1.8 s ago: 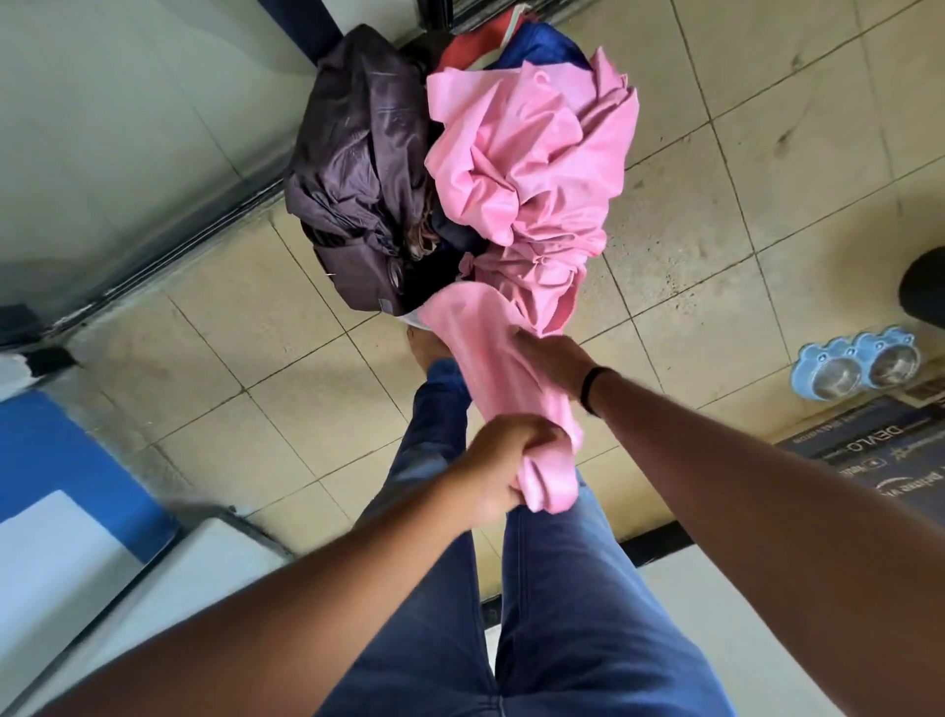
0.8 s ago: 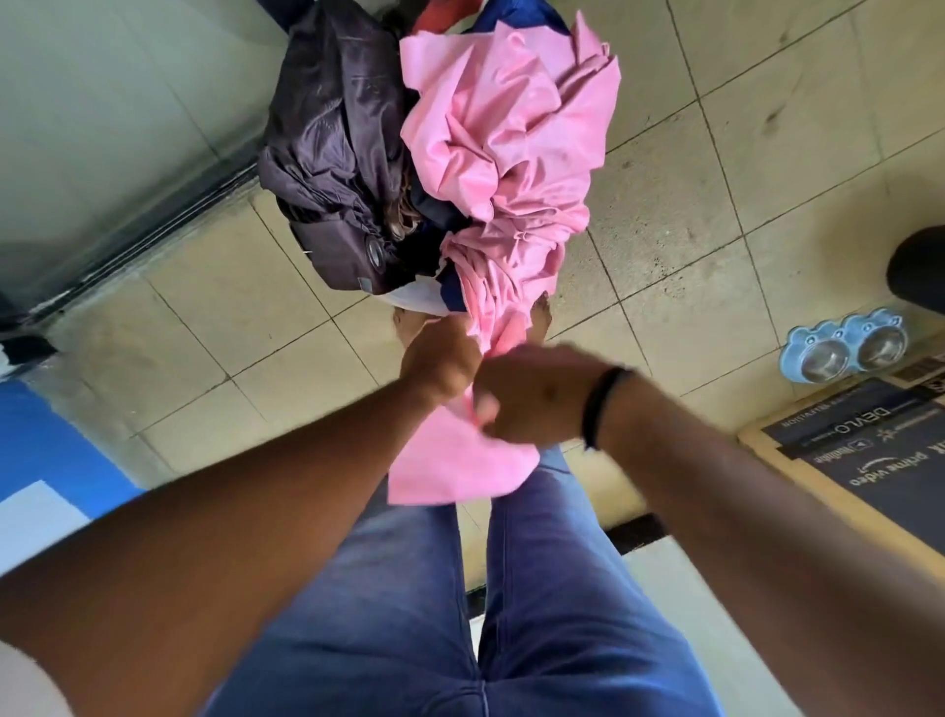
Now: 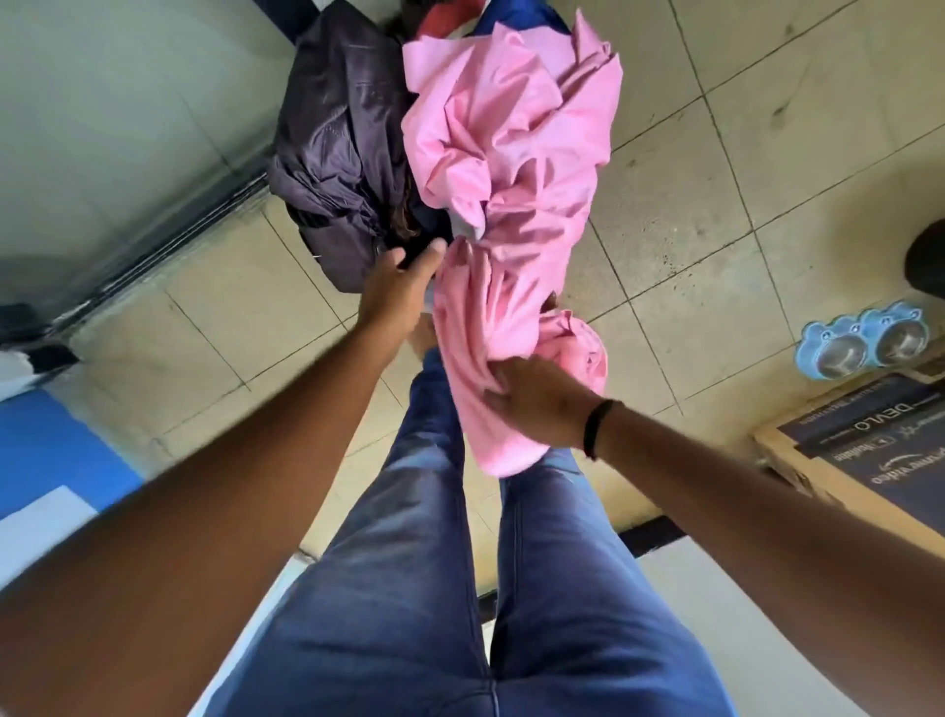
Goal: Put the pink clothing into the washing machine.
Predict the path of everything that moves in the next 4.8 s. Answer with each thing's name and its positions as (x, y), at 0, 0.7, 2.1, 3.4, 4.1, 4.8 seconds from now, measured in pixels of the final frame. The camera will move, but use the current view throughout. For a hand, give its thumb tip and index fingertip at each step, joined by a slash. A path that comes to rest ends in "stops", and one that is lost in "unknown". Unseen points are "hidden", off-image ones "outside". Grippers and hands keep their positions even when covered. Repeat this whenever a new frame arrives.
pink curtain with eyelets: (509, 237) (535, 259) (533, 389) (487, 373) (532, 472) (444, 607)
left hand: (444, 234)/(417, 258) (586, 472)/(586, 482) (532, 438)/(528, 459) (344, 394)/(342, 414) (425, 633)/(527, 535) outside
right hand: (483, 387)/(491, 390) (532, 284)/(583, 210) (519, 394)/(520, 397) (531, 371)/(539, 359) (611, 395)/(578, 272) (631, 408)/(607, 392)

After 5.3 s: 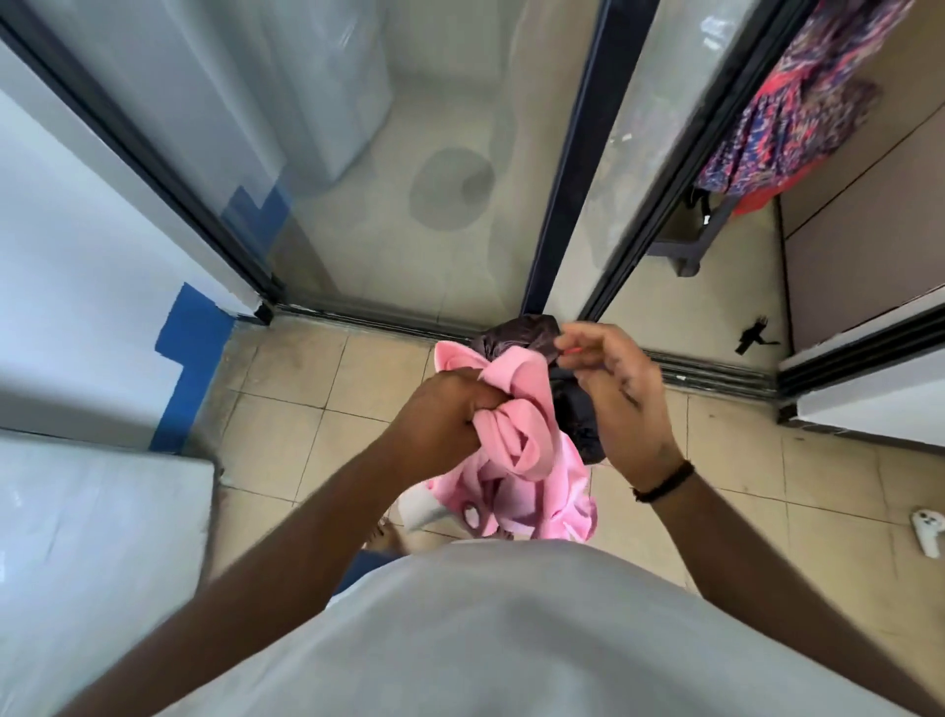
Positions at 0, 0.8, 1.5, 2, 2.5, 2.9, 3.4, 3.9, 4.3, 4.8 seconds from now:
pink curtain with eyelets: (517, 444) (484, 423) (514, 364) (414, 412) (144, 435) outside outside outside outside outside
left hand: (488, 423)/(498, 425) (413, 435)/(431, 417) (472, 377)/(463, 382) (335, 427)/(325, 435) (142, 421)/(131, 402) outside outside outside outside outside
right hand: (580, 376)/(559, 333) (531, 410)/(535, 407) (516, 499)/(549, 429) (552, 384)/(527, 364) (126, 409)/(42, 354) outside outside outside outside outside

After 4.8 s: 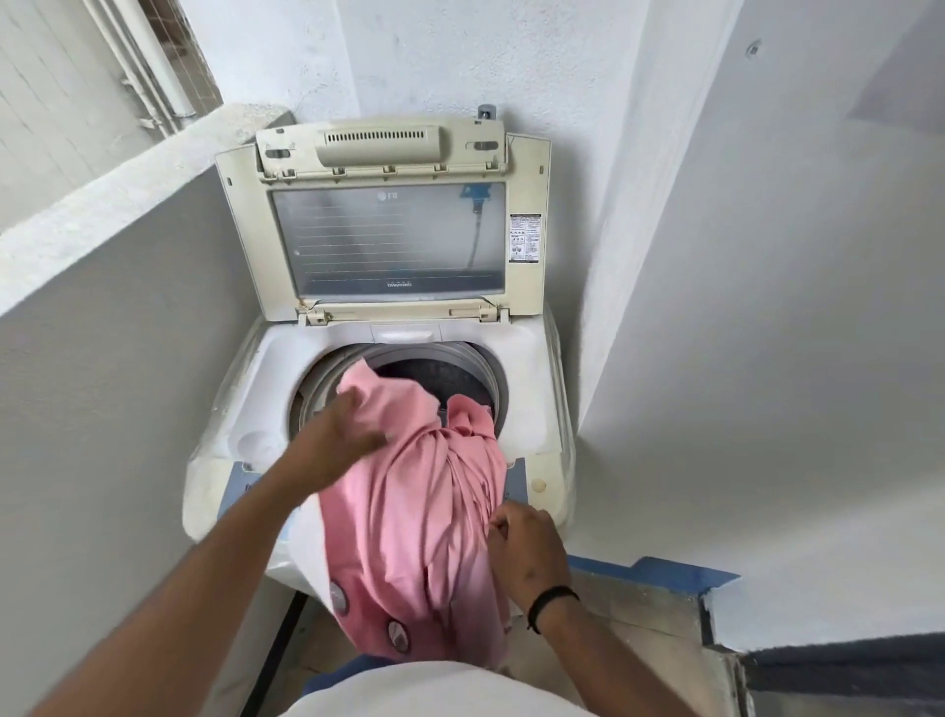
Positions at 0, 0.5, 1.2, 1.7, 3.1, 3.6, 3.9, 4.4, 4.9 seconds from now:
pink curtain with eyelets: (418, 510) (373, 479) (298, 481) (306, 473) (371, 410) (376, 405) (377, 378) (398, 388) (387, 403)
left hand: (401, 434)/(371, 406) (446, 506)/(422, 513) (234, 439)/(197, 445) (279, 474)/(281, 468) (359, 414)/(353, 423) (340, 400)/(343, 388) (325, 338)/(330, 312) (339, 428)/(343, 433) (377, 469)/(390, 441)
right hand: (492, 523)/(494, 534) (407, 382)/(398, 392) (377, 506)/(411, 494) (315, 494)/(332, 508) (408, 361)/(391, 345) (375, 367)/(395, 361) (447, 358)/(447, 359) (461, 334)/(439, 314) (413, 408)/(410, 408)

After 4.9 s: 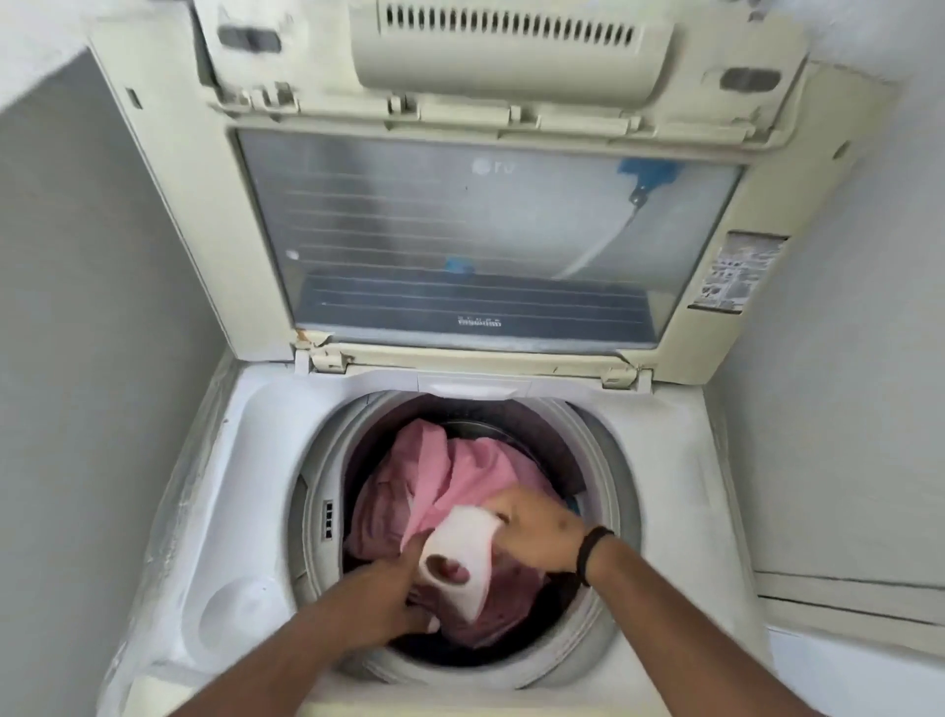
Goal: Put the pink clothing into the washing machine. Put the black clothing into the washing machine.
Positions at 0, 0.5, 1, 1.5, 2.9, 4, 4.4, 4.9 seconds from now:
pink curtain with eyelets: (450, 517) (444, 520) (445, 516) (451, 522) (450, 628) hidden hidden hidden
left hand: (435, 626)/(443, 551) (429, 595)/(425, 562) (419, 589)/(409, 560) (412, 590)/(405, 556) outside unknown
right hand: (497, 539)/(499, 555) (471, 532)/(472, 500) (406, 582)/(407, 558) (419, 588)/(417, 566) outside unknown

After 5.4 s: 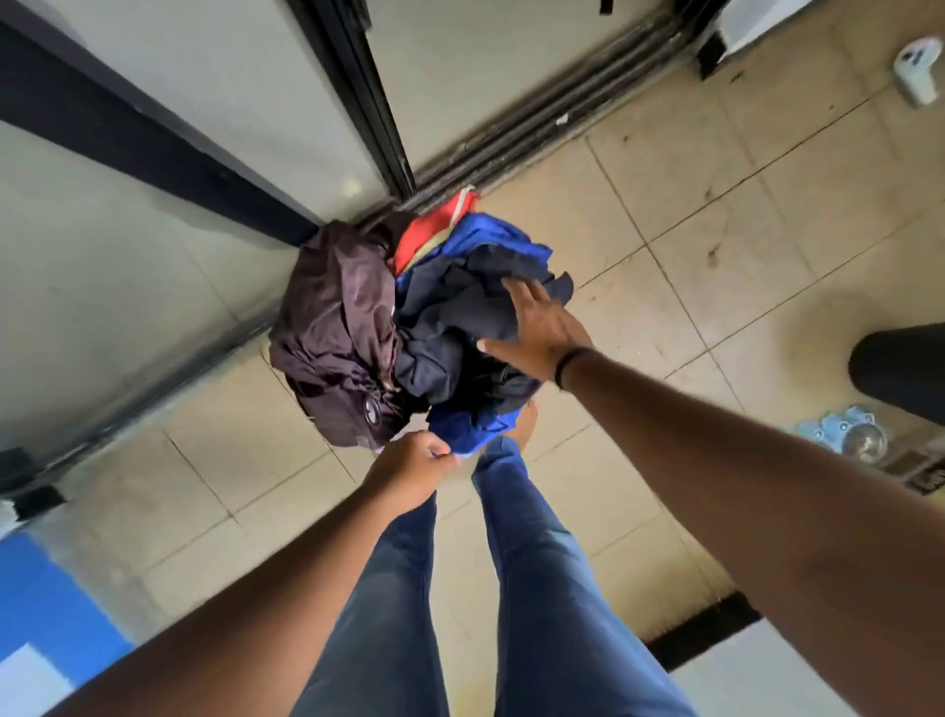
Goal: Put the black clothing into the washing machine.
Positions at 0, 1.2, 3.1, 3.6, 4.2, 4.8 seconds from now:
black shirt: (470, 328) (457, 359) (425, 434) (381, 497) (292, 628) outside
left hand: (458, 463)/(442, 467) (427, 409)/(417, 446) (352, 425)/(369, 448) unknown
right hand: (484, 345)/(509, 282) (439, 368)/(460, 385) (344, 573)/(358, 587) unknown

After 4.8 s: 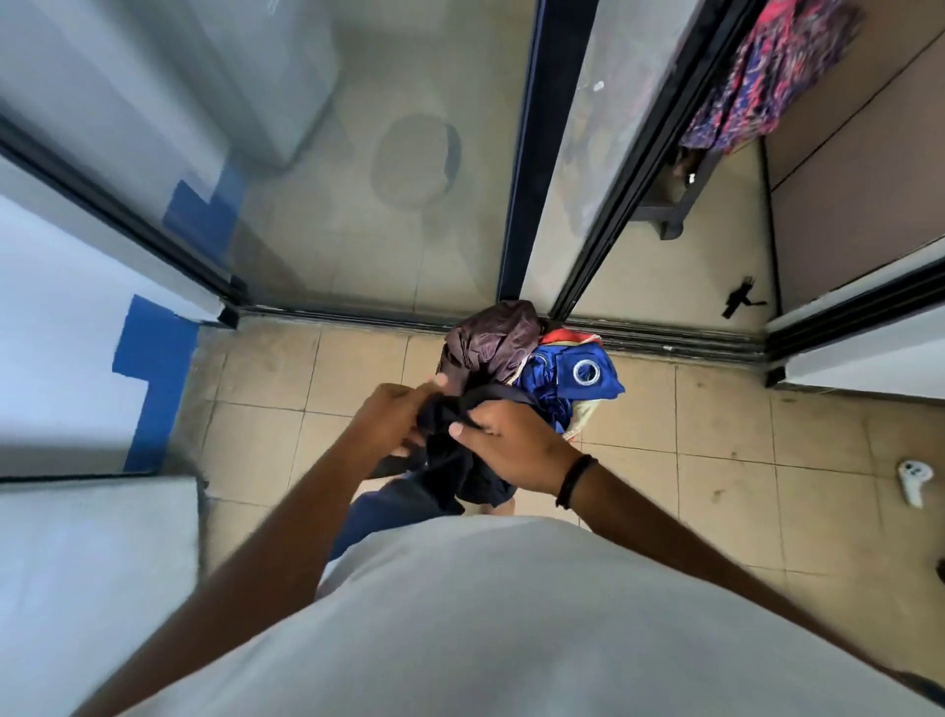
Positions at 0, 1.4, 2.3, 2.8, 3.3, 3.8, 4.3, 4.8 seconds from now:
black shirt: (461, 451) (363, 565) (93, 614) outside outside outside outside outside
left hand: (446, 382)/(440, 414) (371, 520)/(362, 519) outside outside outside outside unknown
right hand: (455, 425)/(490, 450) (363, 515)/(359, 513) outside outside outside outside outside outside

